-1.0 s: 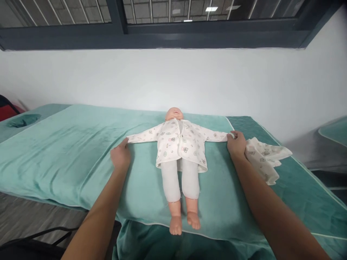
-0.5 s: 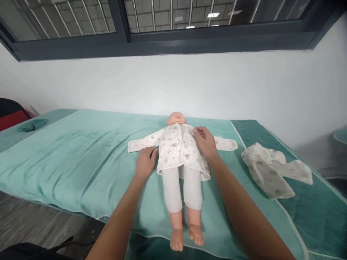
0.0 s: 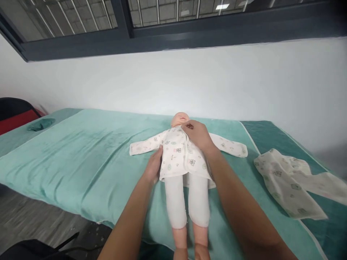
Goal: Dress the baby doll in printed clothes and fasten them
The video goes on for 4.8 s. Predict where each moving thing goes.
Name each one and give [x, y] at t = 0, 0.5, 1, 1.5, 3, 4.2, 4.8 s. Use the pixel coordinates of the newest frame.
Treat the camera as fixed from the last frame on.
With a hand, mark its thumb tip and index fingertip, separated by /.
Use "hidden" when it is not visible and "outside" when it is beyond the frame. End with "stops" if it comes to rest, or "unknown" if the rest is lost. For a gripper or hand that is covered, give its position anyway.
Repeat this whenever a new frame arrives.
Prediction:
baby doll: [185, 170] [189, 169] [190, 160] [193, 158] [195, 163] stops
printed baby shirt: [183, 153] [189, 149] [191, 141] [193, 140] [197, 142] [167, 146] [165, 142]
printed baby pants: [293, 182] [293, 182] [293, 182] [293, 182] [293, 182] [293, 182] [285, 176]
left hand: [164, 146]/[172, 149] [170, 144]/[180, 145] [175, 137]/[182, 139] [179, 136]/[185, 136] [174, 162]/[175, 153] [153, 154]/[145, 153] [170, 163]/[174, 162]
right hand: [184, 127]/[184, 129] [212, 147]/[213, 159] [209, 141]/[209, 145] [217, 141]/[217, 145] [221, 168]/[218, 158] [254, 176]/[243, 176] [290, 169]/[302, 168]

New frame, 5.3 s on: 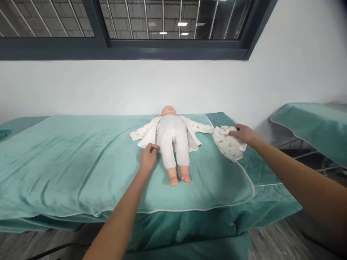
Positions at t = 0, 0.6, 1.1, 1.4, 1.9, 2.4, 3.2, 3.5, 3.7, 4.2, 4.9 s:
printed baby pants: [219, 141] [181, 137] [160, 125] [173, 145] [173, 156] [175, 160] [176, 153] [173, 154] [171, 155] [174, 148] [176, 159]
left hand: [155, 150]/[159, 150] [174, 106]/[166, 94] [148, 58]/[145, 74] [155, 80]/[147, 66] [179, 119]/[171, 118] [171, 116]/[173, 116] [180, 122]/[182, 123] [182, 132]/[183, 129] [179, 125]/[183, 125] [171, 120]/[176, 118] [174, 130]/[179, 134]

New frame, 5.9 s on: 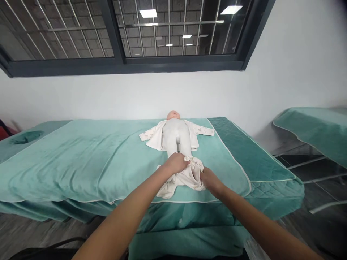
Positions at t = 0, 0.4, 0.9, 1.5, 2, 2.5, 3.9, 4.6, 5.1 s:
printed baby pants: [183, 178] [184, 177] [177, 165] [175, 157] [176, 151] [178, 149] [180, 151] [181, 150] [183, 150]
left hand: [191, 162]/[186, 168] [195, 162]/[189, 168] [190, 156]/[190, 153] [183, 145]/[183, 144] [176, 139]/[175, 142] [173, 130]/[175, 137] [178, 137]/[179, 137] [178, 137]/[178, 135] [181, 137]/[182, 138]
right hand: [191, 172]/[188, 171] [192, 168]/[187, 166] [196, 150]/[192, 149] [192, 144]/[191, 144] [177, 138]/[181, 141] [179, 146]/[174, 144] [180, 138]/[175, 139] [179, 145]/[175, 146] [178, 141]/[173, 142]

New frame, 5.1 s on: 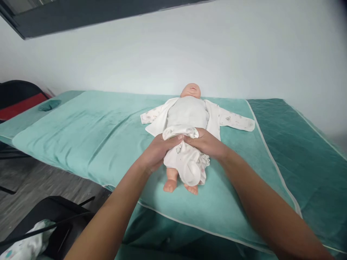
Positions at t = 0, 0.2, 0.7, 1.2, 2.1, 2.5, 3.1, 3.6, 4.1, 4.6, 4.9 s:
printed baby pants: [184, 157] [183, 165] [185, 182] [178, 187] [175, 168] [176, 158] [181, 154] [182, 156] stops
left hand: [184, 137]/[188, 134] [179, 147]/[185, 148] [173, 176]/[176, 161] [161, 194]/[162, 187] [158, 148]/[160, 151] [162, 134]/[161, 140] [154, 127]/[159, 140] [163, 133]/[162, 139] [153, 124]/[153, 124] [163, 118]/[161, 122] [153, 110]/[150, 116]
right hand: [179, 140]/[173, 138] [176, 155]/[172, 150] [178, 168]/[184, 167] [181, 172]/[191, 164] [175, 164]/[171, 156] [175, 151]/[176, 150] [198, 121]/[204, 137] [203, 118]/[207, 129] [216, 121]/[221, 119] [215, 118]/[216, 121] [215, 117]/[216, 120]

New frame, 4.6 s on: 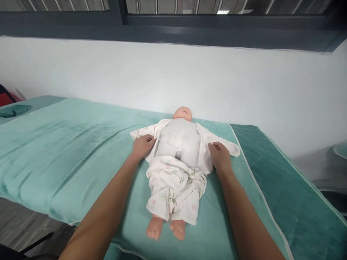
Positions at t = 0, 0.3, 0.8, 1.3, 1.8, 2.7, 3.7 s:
printed baby shirt: [155, 134] [150, 139] [148, 139] [146, 140] [148, 138] stops
printed baby pants: [175, 186] [175, 186] [175, 186] [175, 186] [176, 189] [174, 187] [175, 178]
left hand: [157, 139]/[154, 142] [147, 131]/[143, 137] [138, 135]/[137, 137] [135, 141]/[136, 138] [163, 161]/[163, 157] [160, 158]/[155, 158] [157, 144]/[158, 139]
right hand: [209, 144]/[209, 145] [208, 142]/[209, 145] [220, 145]/[222, 145] [216, 144]/[216, 143] [191, 176]/[196, 174] [197, 179]/[204, 181] [196, 154]/[197, 153]

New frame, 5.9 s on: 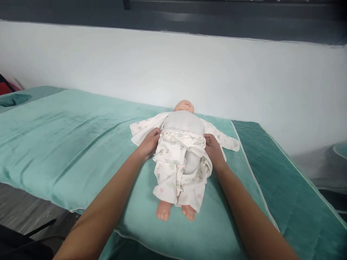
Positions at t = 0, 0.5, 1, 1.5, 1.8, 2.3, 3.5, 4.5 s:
left hand: [166, 137]/[160, 138] [171, 134]/[166, 134] [172, 139]/[172, 136] [167, 135]/[168, 134] [173, 141]/[169, 139] [168, 118]/[163, 120] [173, 129]/[170, 135] [173, 135]/[174, 129]
right hand: [197, 143]/[202, 139] [197, 144]/[201, 137] [197, 144]/[202, 140] [200, 142]/[202, 141] [194, 146]/[199, 144] [191, 122]/[196, 124] [198, 141]/[198, 139] [194, 136]/[192, 130]

